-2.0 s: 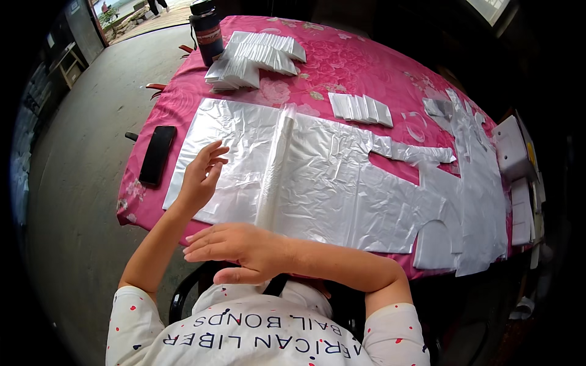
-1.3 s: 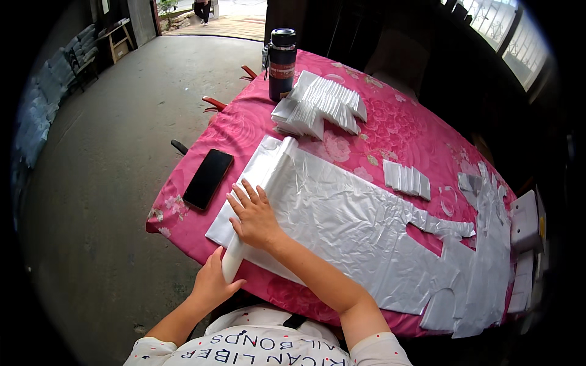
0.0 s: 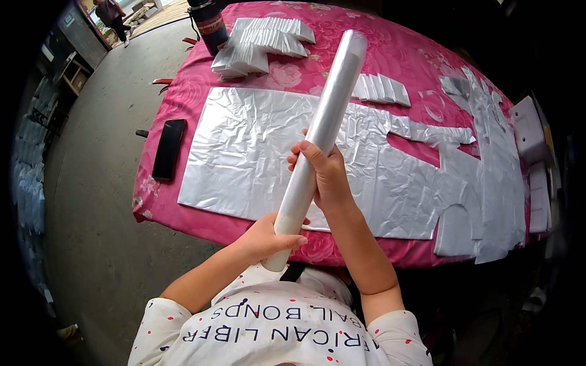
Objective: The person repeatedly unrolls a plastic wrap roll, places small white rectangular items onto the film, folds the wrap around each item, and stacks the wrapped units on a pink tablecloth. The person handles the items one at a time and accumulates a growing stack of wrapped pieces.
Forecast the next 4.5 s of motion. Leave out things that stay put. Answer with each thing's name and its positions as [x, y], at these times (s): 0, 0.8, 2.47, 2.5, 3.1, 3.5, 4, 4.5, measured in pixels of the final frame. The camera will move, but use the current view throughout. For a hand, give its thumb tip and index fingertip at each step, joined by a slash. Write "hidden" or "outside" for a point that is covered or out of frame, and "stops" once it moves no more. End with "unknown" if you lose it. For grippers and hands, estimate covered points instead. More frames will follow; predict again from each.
white plastic tube: [317, 149] [309, 173] [253, 263] [255, 267] [318, 191] [318, 191] [373, 163] [332, 138]
translucent white plastic bag: [323, 131] [316, 152] [369, 178] [368, 177] [328, 178] [327, 174] [323, 183] [317, 182]
left hand: [310, 239]/[307, 223] [296, 231]/[309, 227] [215, 290]/[225, 282] [213, 291]/[223, 283] [312, 250]/[326, 222] [317, 268]/[326, 226] [317, 269]/[328, 230] [321, 270]/[330, 234]
right hand: [303, 144]/[306, 134] [298, 161]/[301, 156] [412, 134]/[410, 137] [413, 134]/[411, 137] [353, 130]/[353, 130] [335, 190]/[333, 167] [386, 188]/[390, 164] [346, 149]/[340, 128]

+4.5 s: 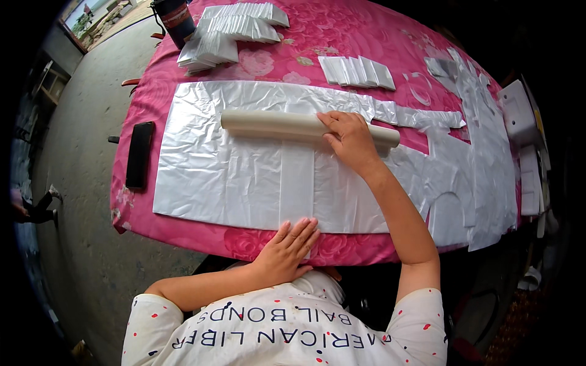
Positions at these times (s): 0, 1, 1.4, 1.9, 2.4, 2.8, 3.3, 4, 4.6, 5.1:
translucent white plastic bag: [298, 176] [296, 190] [297, 163] [298, 157] [302, 161] [300, 194] [298, 174] [302, 175] [270, 193] [239, 246]
left hand: [310, 269]/[317, 232] [282, 243]/[291, 187] [288, 204]/[274, 161] [299, 213]/[295, 174] [288, 190]/[297, 170] [278, 224]/[298, 205] [287, 183]/[274, 156] [320, 208]/[296, 155] [238, 272]/[244, 271] [236, 271]/[236, 267]
right hand: [327, 138]/[319, 115] [308, 207]/[299, 197] [307, 178]/[308, 183] [315, 178]/[318, 153] [320, 174]/[307, 161] [315, 211]/[305, 203] [309, 177]/[314, 188] [312, 194]/[323, 187] [242, 212]/[246, 178] [234, 266]/[232, 256]

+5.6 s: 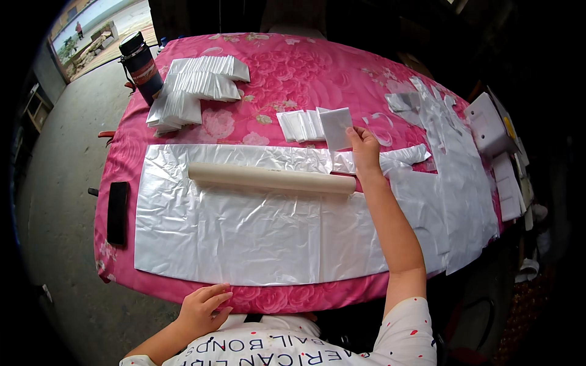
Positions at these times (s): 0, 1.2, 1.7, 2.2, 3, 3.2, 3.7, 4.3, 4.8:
white plastic tube: [273, 178] [303, 234] [313, 237] [312, 236] [319, 238] stops
translucent white plastic bag: [337, 128] [350, 126] stops
translucent white plastic bag: [266, 215] [266, 215] [281, 210] [283, 219] [260, 215] [256, 217] [267, 214] [272, 211] [251, 204]
left hand: [230, 309]/[230, 295] [312, 279]/[315, 236] [324, 276]/[325, 242] [321, 265]/[322, 250] [215, 224]/[222, 201] [298, 250]/[302, 223] [302, 254]/[302, 221] [301, 255]/[301, 222] [308, 248]/[308, 220]
right hand: [349, 128]/[347, 126] [351, 248]/[359, 223] [436, 227]/[437, 223] [313, 288]/[316, 277] [309, 305]/[324, 299] [310, 306]/[323, 299] [317, 235]/[323, 243] [431, 141]/[424, 127] [177, 224]/[182, 199]

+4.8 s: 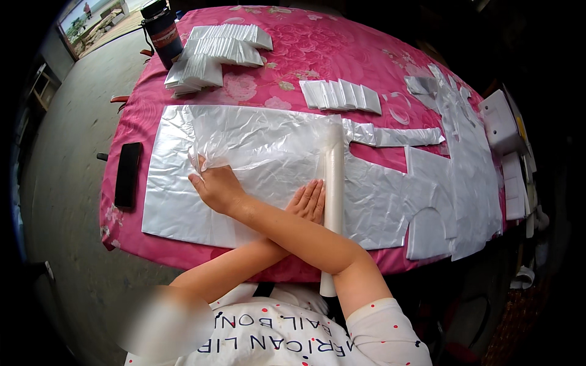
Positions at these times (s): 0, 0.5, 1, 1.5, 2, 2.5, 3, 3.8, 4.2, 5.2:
white plastic tube: [334, 207] [334, 207] [334, 207] [334, 207] [256, 201] [187, 186] [182, 187] [257, 180] [242, 227] [229, 278]
translucent white plastic bag: [266, 169] [245, 172] [257, 174] [251, 176] [242, 177] [191, 171] [193, 164] [266, 158] [252, 212] [334, 185]
left hand: [320, 217]/[322, 188] [275, 222]/[283, 197] [255, 208]/[254, 164] [226, 201]/[232, 172] [197, 206]/[203, 178] [194, 258]/[165, 231] [180, 283]/[203, 254] [238, 244]/[251, 233] [212, 251]/[236, 278] [197, 312]/[209, 306]
right hand: [188, 186]/[194, 162] [285, 163]/[279, 116] [303, 172]/[317, 121] [374, 195]/[382, 168] [232, 290]/[209, 261] [173, 203]/[162, 177] [169, 166]/[173, 149] [230, 189]/[241, 173] [267, 157]/[275, 148] [379, 133]/[377, 137]

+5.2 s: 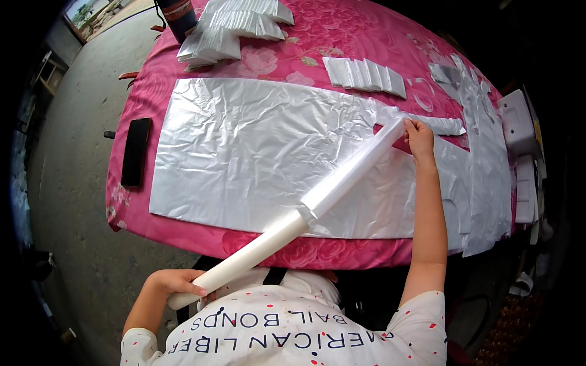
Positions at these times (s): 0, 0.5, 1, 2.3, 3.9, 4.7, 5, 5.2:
white plastic tube: [242, 262] [291, 202] [331, 118] stops
translucent white plastic bag: [355, 168] [315, 179] [314, 173] [307, 190] [315, 166] [308, 177] stops
left hand: [206, 296]/[218, 289] [262, 207]/[275, 182] [302, 272]/[313, 230] [289, 266]/[298, 248] [297, 195]/[309, 172] [293, 183]/[282, 153] [325, 206]/[315, 159] [330, 215]/[314, 161]
right hand: [405, 119]/[402, 122] [348, 113]/[348, 117] [348, 119]/[346, 113] [329, 198]/[310, 183] [329, 183]/[318, 162] [319, 181]/[321, 191] [320, 182]/[322, 192] [322, 191]/[328, 193]

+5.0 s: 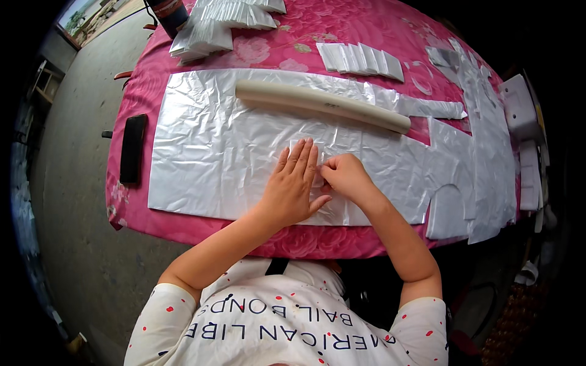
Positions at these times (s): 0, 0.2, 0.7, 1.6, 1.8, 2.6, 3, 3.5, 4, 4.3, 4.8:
white plastic tube: [325, 102] [325, 102] [325, 102] [325, 102] [325, 102] [346, 176] [357, 180] [363, 178] [375, 174] [363, 178] [361, 180]
translucent white plastic bag: [307, 165] [309, 164] [292, 163] [368, 66] [398, 68] stops
translucent white plastic bag: [273, 143] [273, 143] [273, 143] [273, 143] [273, 143] [273, 143] [273, 143] [343, 153] [293, 156] [272, 150] [278, 148]
left hand: [324, 194]/[311, 145] [330, 203]/[311, 148] [239, 250]/[248, 245] [242, 259]/[241, 238] [245, 255]/[246, 236] [334, 216]/[337, 169] [360, 215]/[362, 170] [366, 212]/[372, 171] [258, 173]/[259, 175] [197, 145]/[201, 127] [346, 183]/[347, 151]
right hand: [318, 169]/[321, 179] [320, 178]/[327, 180] [263, 178]/[267, 145] [377, 74]/[374, 73] [399, 68]/[405, 68] [355, 219]/[361, 189] [446, 181]/[451, 169] [459, 191]/[462, 190] [346, 255]/[353, 234] [347, 256]/[367, 243] [341, 258]/[360, 252]

